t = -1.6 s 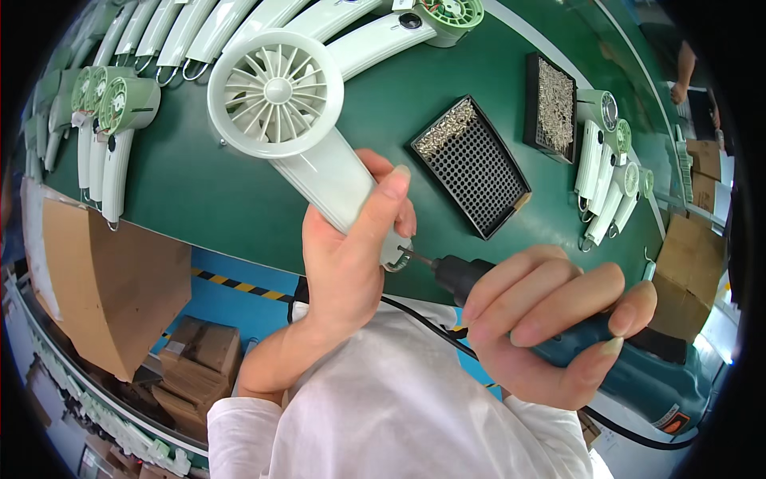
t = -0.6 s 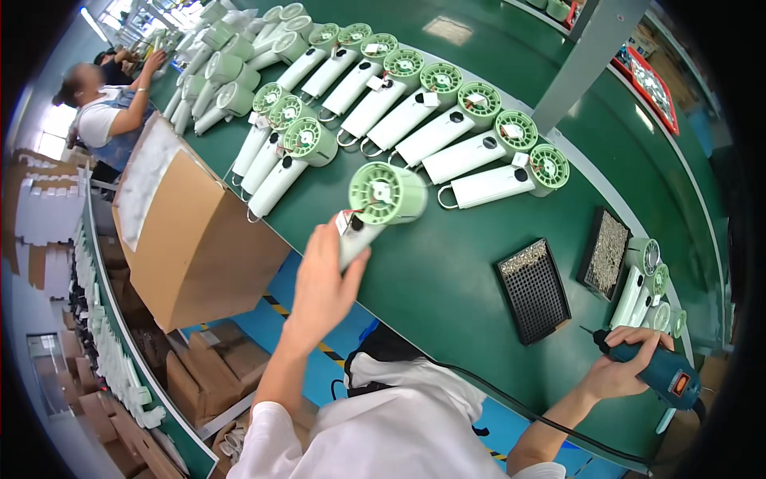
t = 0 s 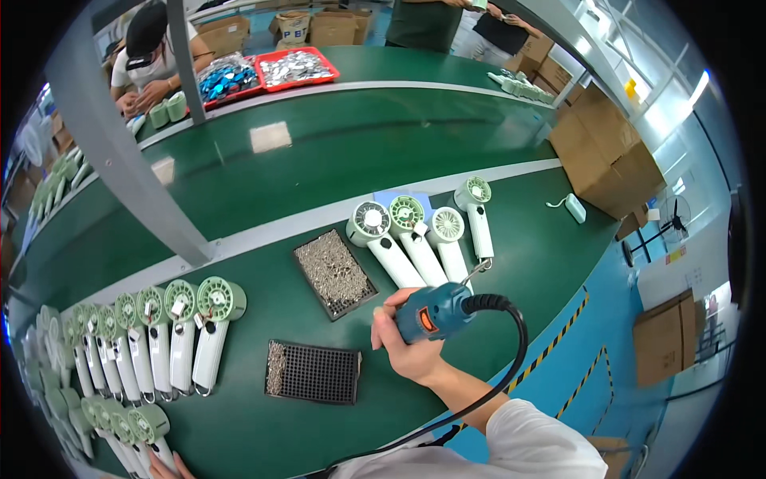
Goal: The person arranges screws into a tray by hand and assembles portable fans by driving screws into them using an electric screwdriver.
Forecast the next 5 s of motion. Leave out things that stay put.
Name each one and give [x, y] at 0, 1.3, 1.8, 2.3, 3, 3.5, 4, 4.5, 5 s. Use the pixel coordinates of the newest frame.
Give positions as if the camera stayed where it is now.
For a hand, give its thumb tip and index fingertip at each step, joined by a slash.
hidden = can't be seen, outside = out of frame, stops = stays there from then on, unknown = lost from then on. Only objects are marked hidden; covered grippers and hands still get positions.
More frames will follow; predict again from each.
teal electric screwdriver: [429, 314] [414, 315] [416, 322] [421, 319] [415, 329] [426, 315] [416, 296] [408, 300] [424, 283]
right hand: [370, 315]/[384, 301] [355, 323]/[368, 308] [356, 326]/[374, 307] [363, 324]/[380, 306] [357, 332]/[376, 312] [380, 316]/[390, 294] [386, 289]/[387, 303] [381, 292]/[384, 309] [387, 282]/[391, 267]

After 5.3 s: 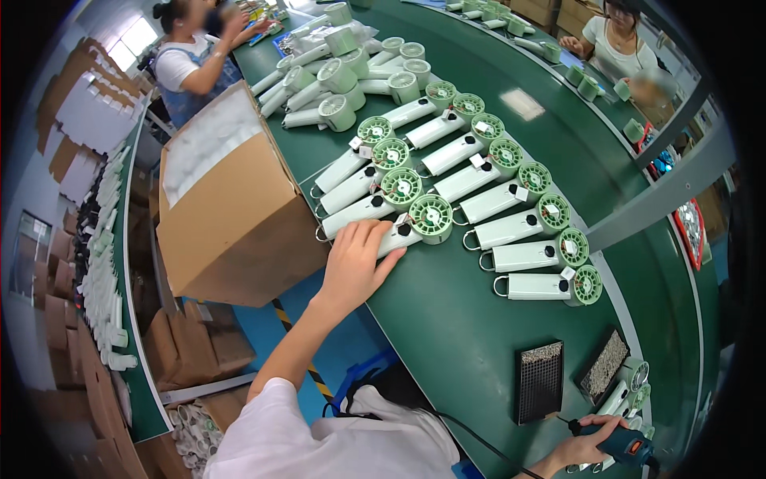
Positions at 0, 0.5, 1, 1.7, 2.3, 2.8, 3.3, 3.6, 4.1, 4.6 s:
white and green handheld fan: hidden hidden hidden [328, 95] [331, 118] [484, 366] [467, 366] [466, 366] [470, 328] [479, 327]
teal electric screwdriver: [616, 441] [616, 438] [616, 438] [619, 438] [617, 438] [616, 443] [606, 451] [610, 431] [611, 466] outside
left hand: [398, 251]/[387, 226] [266, 169]/[259, 167] [307, 143]/[302, 131] [299, 94]/[294, 78] [322, 111]/[355, 103] [487, 381]/[494, 350] [468, 383]/[472, 338] [462, 384]/[471, 335] [454, 344]/[479, 308] [496, 407]/[525, 389]
right hand: [616, 415]/[621, 411] [621, 416]/[613, 418] [620, 412]/[614, 415] [614, 407]/[618, 404] [601, 409]/[611, 414] [619, 421]/[625, 422] [627, 450]/[641, 436] [623, 422]/[637, 412] [612, 448]/[619, 447] outside

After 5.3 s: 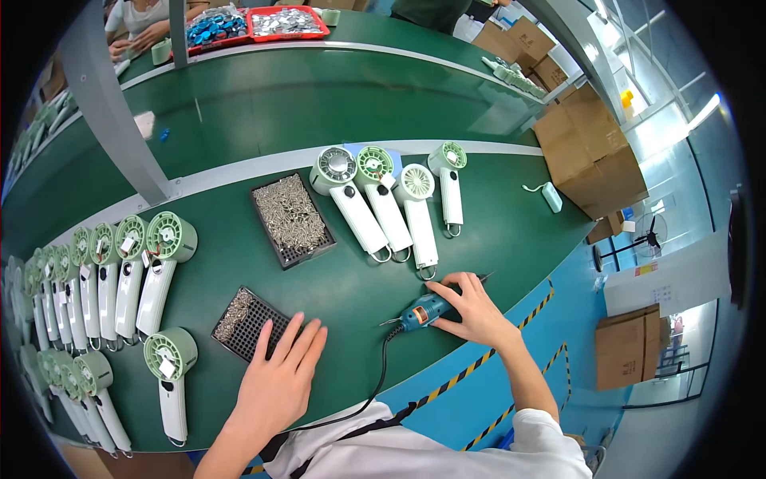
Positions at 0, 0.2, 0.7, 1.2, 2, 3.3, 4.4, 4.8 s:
black perforated screw tray: [254, 327] [246, 341] [238, 345] [252, 355] [254, 359] [271, 319] [268, 322] [278, 309]
left hand: [308, 376]/[319, 336] [287, 400]/[305, 366] [279, 377]/[241, 340] [281, 396]/[276, 345] [317, 395]/[285, 343] [261, 320]/[247, 278] [248, 310]/[246, 281] [281, 323]/[273, 285]
right hand: [442, 319]/[433, 284] [446, 325]/[430, 288] [380, 314]/[359, 284] [317, 359]/[267, 303] [312, 365]/[266, 307] [323, 350]/[301, 275] [316, 349]/[299, 274] [326, 341]/[310, 265]

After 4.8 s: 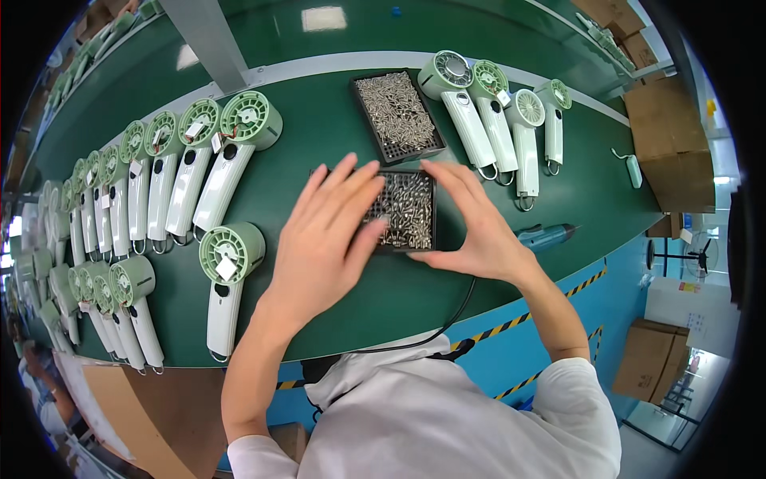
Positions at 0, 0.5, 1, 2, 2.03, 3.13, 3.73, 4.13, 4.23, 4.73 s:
black perforated screw tray: [377, 211] [372, 210] [358, 230] [362, 232] [365, 227] [372, 221] [362, 223] [360, 223] stops
left hand: [380, 226]/[379, 181] [412, 302]/[422, 235] [403, 300]/[394, 224] [414, 297]/[403, 221] [416, 301]/[405, 225] [347, 198]/[346, 169] [319, 190]/[336, 168] [320, 188]/[335, 176] stops
right hand: [422, 256]/[424, 165] [431, 251]/[430, 162] [412, 270]/[408, 182] [418, 258]/[416, 174] [420, 258]/[419, 173] [424, 256]/[414, 161] [410, 263]/[393, 153] [409, 263]/[386, 169] [408, 264]/[383, 173] [404, 271]/[374, 205]

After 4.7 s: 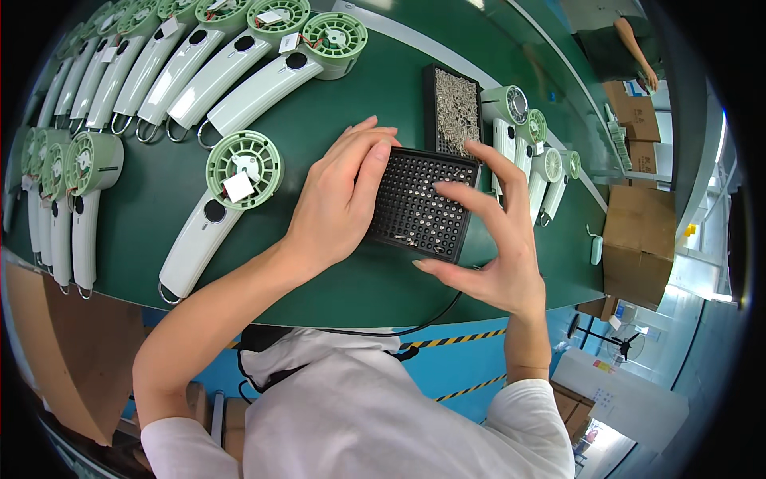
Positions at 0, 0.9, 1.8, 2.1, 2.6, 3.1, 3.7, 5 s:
white and green handheld fan: [219, 210] [219, 210] [219, 210] [219, 210] [219, 210] [219, 210] [219, 210] [222, 239]
teal electric screwdriver: [514, 275] [514, 275] [514, 275] [514, 275] [527, 282] [579, 291] [553, 274] [554, 262]
black perforated screw tray: [405, 200] [410, 200] [391, 218] [392, 222] [378, 207] stops
left hand: [384, 146]/[394, 144] [391, 149]/[397, 146] [403, 183]/[404, 163] [405, 186]/[410, 165] [420, 222]/[425, 212] [411, 217]/[422, 208] [421, 223]/[428, 202] [227, 269]/[198, 228]
right hand: [430, 259]/[445, 186] [430, 269]/[445, 232] [452, 265]/[475, 216] [525, 290]/[527, 258] [522, 280]/[537, 254] [575, 306]/[590, 254] [555, 273]/[553, 234] [579, 253]/[576, 211]

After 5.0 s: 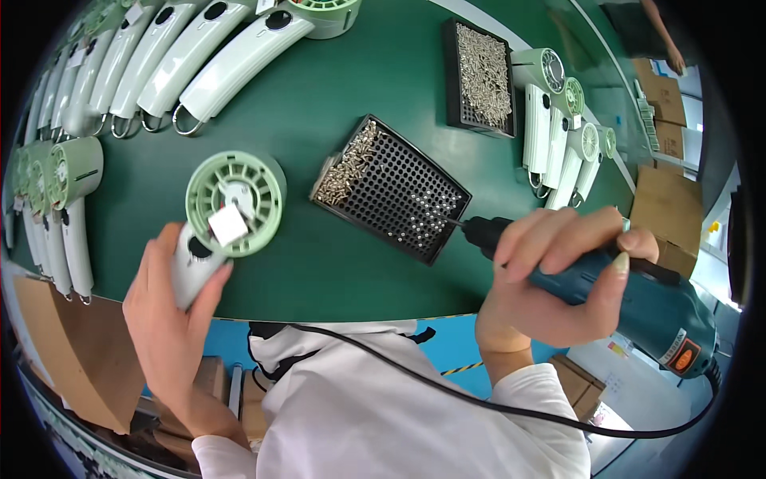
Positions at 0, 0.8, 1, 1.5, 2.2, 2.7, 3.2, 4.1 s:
white and green handheld fan: [213, 234] [282, 286] [298, 285] [299, 281] stops
teal electric screwdriver: [598, 287] [519, 302] [540, 343] [431, 426] [322, 411] [278, 436] [479, 381] [454, 386]
left hand: [220, 267]/[182, 228] [262, 309]/[237, 262] [270, 312]/[252, 261] [271, 312]/[255, 260] [269, 319]/[255, 257] [271, 315]/[257, 257] [267, 311]/[252, 258] [269, 308]/[250, 256]
right hand: [628, 279]/[633, 227] [577, 289]/[574, 237] [626, 350]/[629, 275] outside/[625, 426] [488, 459]/[522, 388] [449, 444]/[488, 373] [595, 351]/[614, 278] [544, 334]/[566, 273]

